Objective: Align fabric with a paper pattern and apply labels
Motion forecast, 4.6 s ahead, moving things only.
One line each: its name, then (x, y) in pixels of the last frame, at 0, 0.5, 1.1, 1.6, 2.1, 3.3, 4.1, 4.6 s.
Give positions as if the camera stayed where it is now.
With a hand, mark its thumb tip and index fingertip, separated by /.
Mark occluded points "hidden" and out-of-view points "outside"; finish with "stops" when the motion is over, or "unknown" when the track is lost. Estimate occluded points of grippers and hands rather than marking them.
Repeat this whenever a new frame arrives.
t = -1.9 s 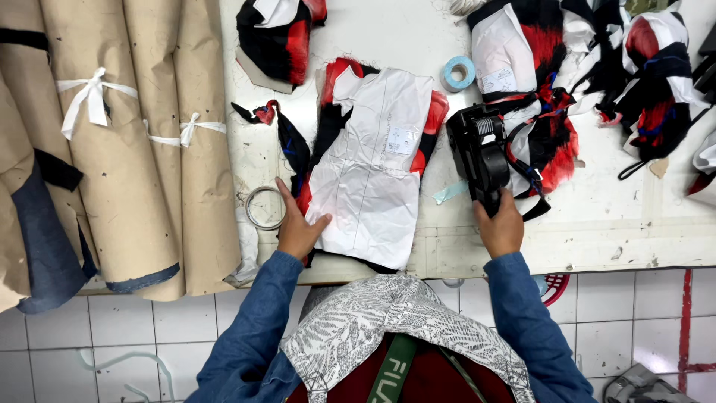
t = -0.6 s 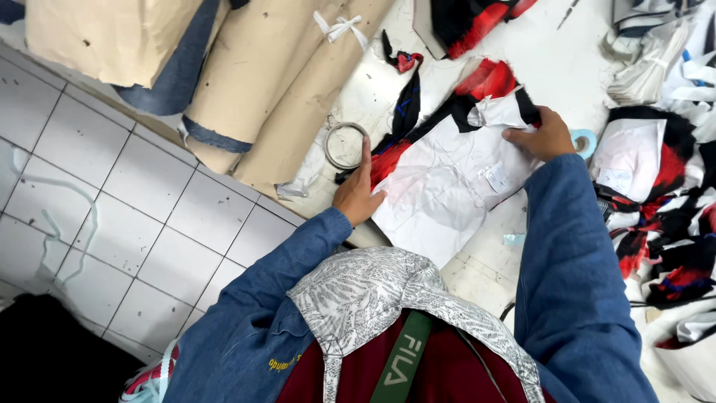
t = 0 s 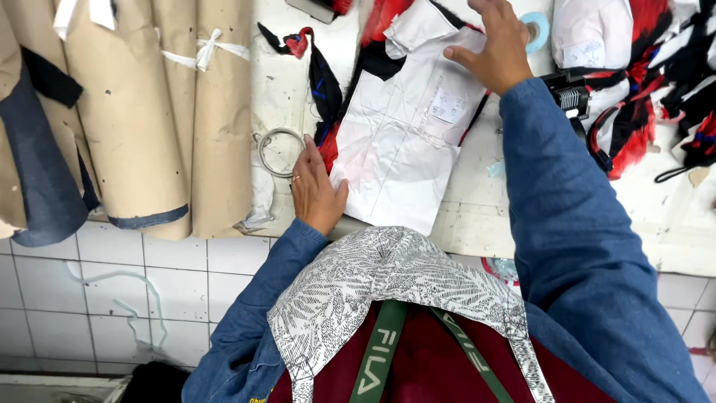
white paper pattern: (405, 123) (408, 118) (411, 119) (404, 116) (404, 116) (454, 118) (393, 122) (421, 138)
black fabric stack with red circles: (369, 62) (453, 151) (453, 151) (452, 156) (457, 155) (362, 112) (362, 93) (405, 112)
black, red and blue fabric strip: (321, 81) (321, 81) (321, 81) (321, 81) (321, 81) (321, 81) (321, 81) outside
left hand: (344, 181)/(307, 141) (403, 169)/(415, 134) (392, 217)/(405, 189) (382, 227)/(401, 186) (372, 226)/(400, 184) (385, 192)/(392, 150) (342, 168)/(314, 118) (459, 39)/(507, 31)
right hand: (448, 51)/(468, 4) (468, 213)/(474, 197) (436, 219)/(459, 194) (415, 241)/(410, 213) (432, 246)/(440, 247) (450, 32)/outside (414, 57)/(421, 21) (444, 195)/(439, 194)

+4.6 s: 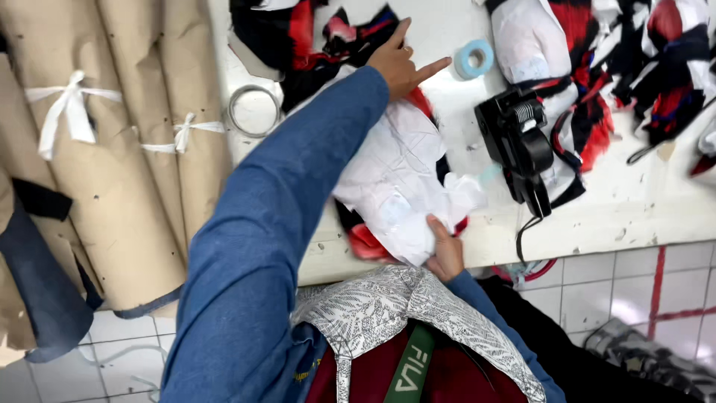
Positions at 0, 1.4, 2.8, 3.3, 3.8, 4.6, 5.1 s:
white paper pattern: (394, 168) (391, 115) (406, 9) stops
black fabric stack with red circles: (375, 146) (423, 179) (383, 148) (397, 134) (385, 137) (394, 146) (387, 137)
left hand: (408, 73)/(450, 60) (407, 196)/(426, 167) (384, 121)/(385, 83) (380, 59)/(374, 21) (411, 240)/(409, 199) (390, 216)/(346, 197) (392, 206)/(338, 186)
right hand: (427, 218)/(424, 216) (430, 235)/(425, 222) (380, 121)/(381, 79) (437, 222)/(456, 206) (428, 227)/(448, 215) (448, 191)/(443, 168) (440, 229)/(442, 223)

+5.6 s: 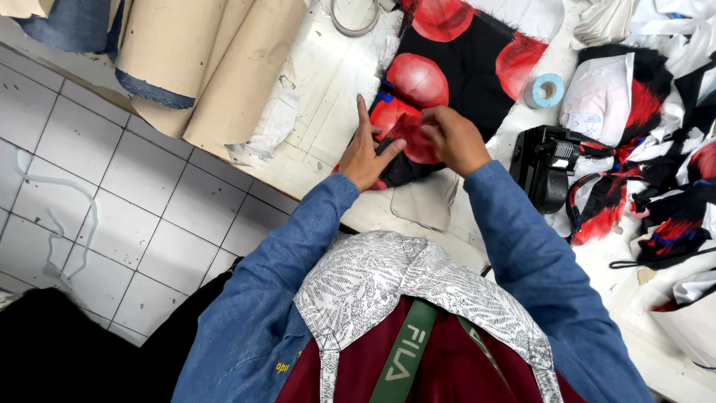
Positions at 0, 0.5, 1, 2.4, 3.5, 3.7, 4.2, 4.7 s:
black fabric stack with red circles: (442, 92) (442, 103) (429, 103) (424, 92) (424, 102) stops
thin white tape roll: (355, 13) (355, 13) (355, 13) (355, 13) (471, 221) (478, 240) (524, 293) (543, 308)
left hand: (402, 142)/(358, 98) (404, 145)/(371, 94) (374, 140)/(359, 85) (327, 137)/(330, 138) (371, 181)/(354, 196) (427, 223)/(424, 220) (503, 262)/(510, 255) (529, 289)/(517, 299)
right hand: (421, 126)/(423, 118) (445, 163)/(465, 137) (444, 164)/(451, 161) (357, 78)/(350, 68) (471, 240)/(472, 233) (477, 258)/(476, 247) (524, 306)/(519, 294) (540, 306)/(542, 293)

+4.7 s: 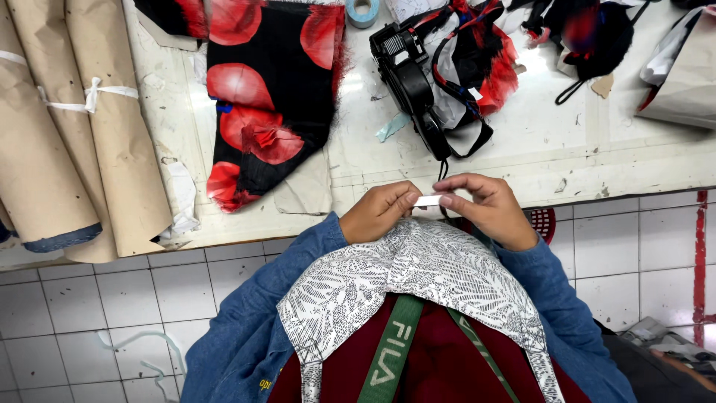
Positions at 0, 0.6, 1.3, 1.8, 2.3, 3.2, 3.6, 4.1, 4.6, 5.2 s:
thin white tape roll: (428, 201) (373, 173) (327, 157) (296, 171) (247, 149) (157, 108) stops
small piece of white tape: hidden hidden hidden hidden (307, 163) (300, 147) (293, 155) (292, 141) (289, 155) hidden
left hand: (414, 193)/(419, 208) (388, 196)/(398, 175) (334, 177)/(340, 152) (264, 173)/(279, 163) unknown
right hand: (440, 200)/(437, 186) (398, 187)/(400, 180) (336, 174)/(333, 162) (275, 186)/(281, 184) (310, 168)/(315, 160) (310, 142)/(321, 149) (281, 160)/(291, 150) (293, 144)/(299, 146) (299, 156)/(296, 158) (406, 138)/(433, 121)

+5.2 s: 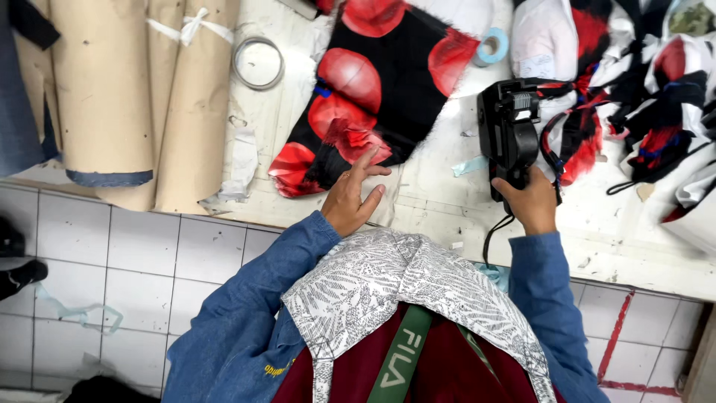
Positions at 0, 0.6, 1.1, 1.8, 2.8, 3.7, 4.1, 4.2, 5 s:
black handheld label gun: (509, 134) (452, 228) (450, 226) (448, 225) stops
left hand: (380, 187)/(378, 149) (478, 197)/(477, 188) (455, 200)/(451, 213) (454, 198)/(449, 207) (457, 196)/(449, 200) (454, 192)/(444, 194) (457, 192)/(447, 196) (456, 192)/(447, 197) (454, 192)/(440, 180)
right hand: (496, 178)/(521, 169) (501, 231)/(490, 202) (488, 221)/(469, 245) (474, 230)/(471, 241) (484, 223)/(467, 247) (477, 228)/(469, 245) (488, 222)/(467, 244) (486, 223)/(466, 243) (476, 227)/(488, 219)

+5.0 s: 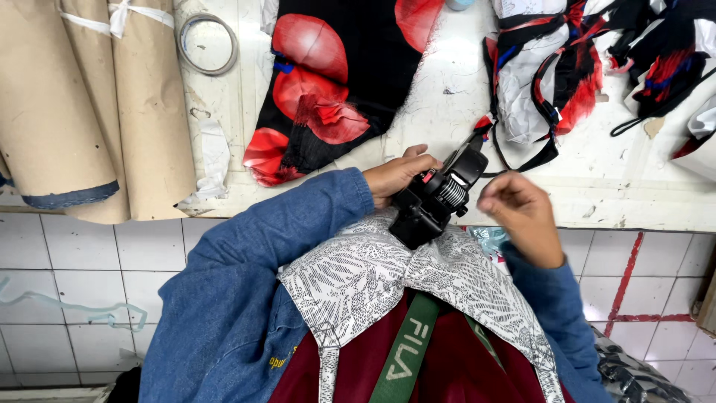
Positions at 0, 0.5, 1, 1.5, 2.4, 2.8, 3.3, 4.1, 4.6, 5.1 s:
black handheld label gun: (437, 197) (448, 192) (457, 182) (449, 159) (464, 156) (445, 162) (434, 163) (454, 171) (443, 158) (447, 159)
black fabric stack with red circles: (336, 69) (334, 67) (336, 79) (342, 86) (331, 83) stops
left hand: (442, 167)/(429, 152) (325, 167)/(324, 154) (345, 201)/(347, 187) (364, 215)/(366, 201) (348, 197)/(346, 178) (324, 156)/(325, 151) (319, 153)/(312, 125) (323, 154)/(318, 141) (331, 155)/(327, 141) (341, 171)/(338, 160)
right hand: (469, 203)/(482, 192) (481, 219)/(480, 198) (477, 222)/(488, 209) (481, 184)/(482, 162) (484, 185)/(495, 172) (477, 186)/(484, 167) (467, 186)/(463, 164) (485, 200)/(488, 175) (470, 186)/(470, 163) (472, 184)/(478, 165)

